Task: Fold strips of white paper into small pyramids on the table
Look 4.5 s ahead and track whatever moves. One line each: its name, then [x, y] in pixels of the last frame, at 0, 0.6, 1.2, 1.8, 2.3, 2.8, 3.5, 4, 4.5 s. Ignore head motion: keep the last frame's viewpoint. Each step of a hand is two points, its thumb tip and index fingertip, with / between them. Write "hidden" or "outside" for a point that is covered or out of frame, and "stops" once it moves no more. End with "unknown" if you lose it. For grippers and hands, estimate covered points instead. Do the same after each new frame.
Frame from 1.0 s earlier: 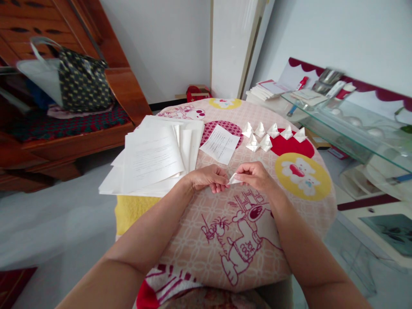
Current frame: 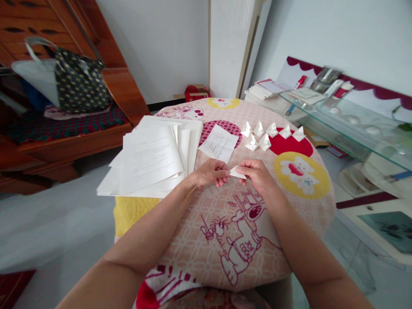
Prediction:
left hand: [235, 176]/[228, 177] [235, 180]/[230, 181] [235, 172]/[227, 173] [232, 164]/[226, 166] [230, 169]/[228, 168] [229, 177]/[231, 174] [233, 175]/[234, 173] [227, 172]/[231, 173] [225, 171]/[227, 172]
right hand: [235, 169]/[238, 174] [232, 171]/[235, 175] [238, 166]/[240, 171] [232, 171]/[232, 163] [236, 171]/[237, 166] [237, 176]/[234, 175] [238, 175]/[236, 177] [239, 174]/[237, 178] [235, 173]/[233, 178]

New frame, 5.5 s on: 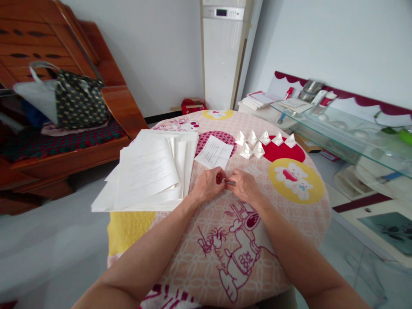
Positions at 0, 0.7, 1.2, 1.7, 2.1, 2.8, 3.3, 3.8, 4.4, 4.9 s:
small folded white paper pyramid: [227, 184] [226, 182] [226, 182] [226, 184] [228, 188] [230, 187] [229, 179] [228, 175] [230, 176] [231, 177]
right hand: [224, 186]/[225, 186] [224, 185]/[226, 187] [224, 185]/[225, 184] [224, 186]/[227, 186] [230, 186]/[230, 189] [234, 183]/[232, 188] [234, 181]/[231, 177] [237, 176]/[233, 169] [233, 174]/[236, 184] [235, 173]/[243, 185]

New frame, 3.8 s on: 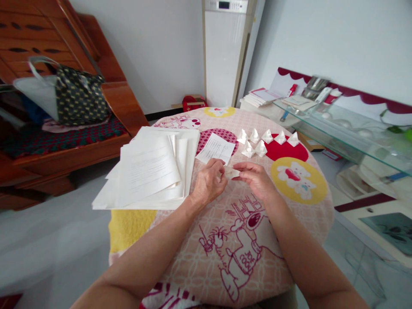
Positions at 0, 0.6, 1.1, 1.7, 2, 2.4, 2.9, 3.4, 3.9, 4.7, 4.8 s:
small folded white paper pyramid: [230, 173] [232, 175] [233, 176] [231, 174] [231, 183] [240, 167] [279, 148] [273, 148] stops
left hand: [220, 175]/[224, 175] [223, 177]/[227, 178] [222, 177]/[226, 177] [221, 177]/[223, 176] [224, 181]/[226, 180] [223, 168]/[222, 162] [221, 173]/[224, 166] [220, 173]/[225, 168] [220, 174]/[225, 171] [210, 173]/[217, 169] [210, 172]/[217, 168]
right hand: [238, 175]/[235, 168] [235, 172]/[238, 183] [237, 172]/[244, 184] [239, 173]/[235, 170] [239, 186]/[241, 189] [246, 171]/[247, 176] [281, 153]/[278, 155] [279, 151]/[276, 153] [276, 151]/[275, 151] [228, 179]/[222, 179] [228, 179]/[222, 177]

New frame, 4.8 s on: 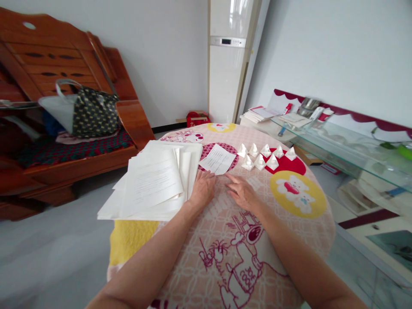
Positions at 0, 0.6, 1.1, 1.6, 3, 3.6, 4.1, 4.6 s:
small printed white paper sheet: [218, 160] [223, 168] [227, 175] [226, 182] stops
left hand: [211, 184]/[218, 180] [220, 182]/[220, 166] [216, 180]/[215, 181] [215, 183]/[216, 179] [209, 184]/[209, 167] [208, 185]/[211, 167] [219, 189]/[228, 184] [225, 189]/[230, 185]
right hand: [229, 191]/[223, 190] [236, 187]/[230, 185] [243, 184]/[242, 175] [239, 183]/[239, 185] [237, 183]/[234, 185] [237, 183]/[234, 182] [236, 182]/[234, 180] [236, 183]/[231, 184]

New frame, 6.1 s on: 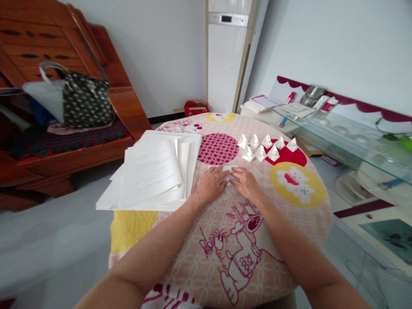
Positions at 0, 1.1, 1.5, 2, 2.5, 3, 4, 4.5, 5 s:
small printed white paper sheet: [227, 173] [222, 174] [223, 174] [225, 193] [226, 189] [226, 185] stops
left hand: [225, 181]/[228, 172] [208, 186]/[224, 179] [216, 180]/[220, 180] [230, 184]/[225, 192] [216, 192]/[225, 189] [223, 186]/[221, 185] [215, 184]/[216, 175] stops
right hand: [232, 180]/[227, 177] [229, 183]/[227, 176] [229, 185]/[226, 177] [230, 189]/[226, 195] [236, 196]/[237, 201] [233, 188]/[229, 177] [234, 183]/[235, 180] stops

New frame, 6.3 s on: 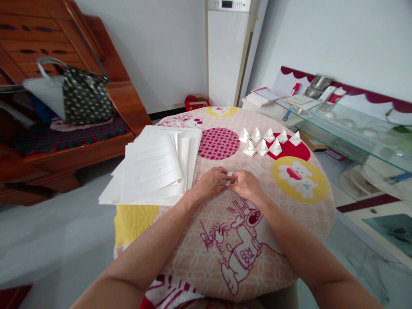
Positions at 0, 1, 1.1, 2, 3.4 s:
left hand: [225, 187]/[232, 181] [227, 184]/[231, 177] [227, 185]/[231, 177] [212, 175]/[225, 167] [218, 183]/[229, 184]
right hand: [231, 187]/[231, 185] [233, 185]/[234, 184] [233, 185]/[234, 184] [240, 176]/[240, 177] [241, 174]/[249, 181]

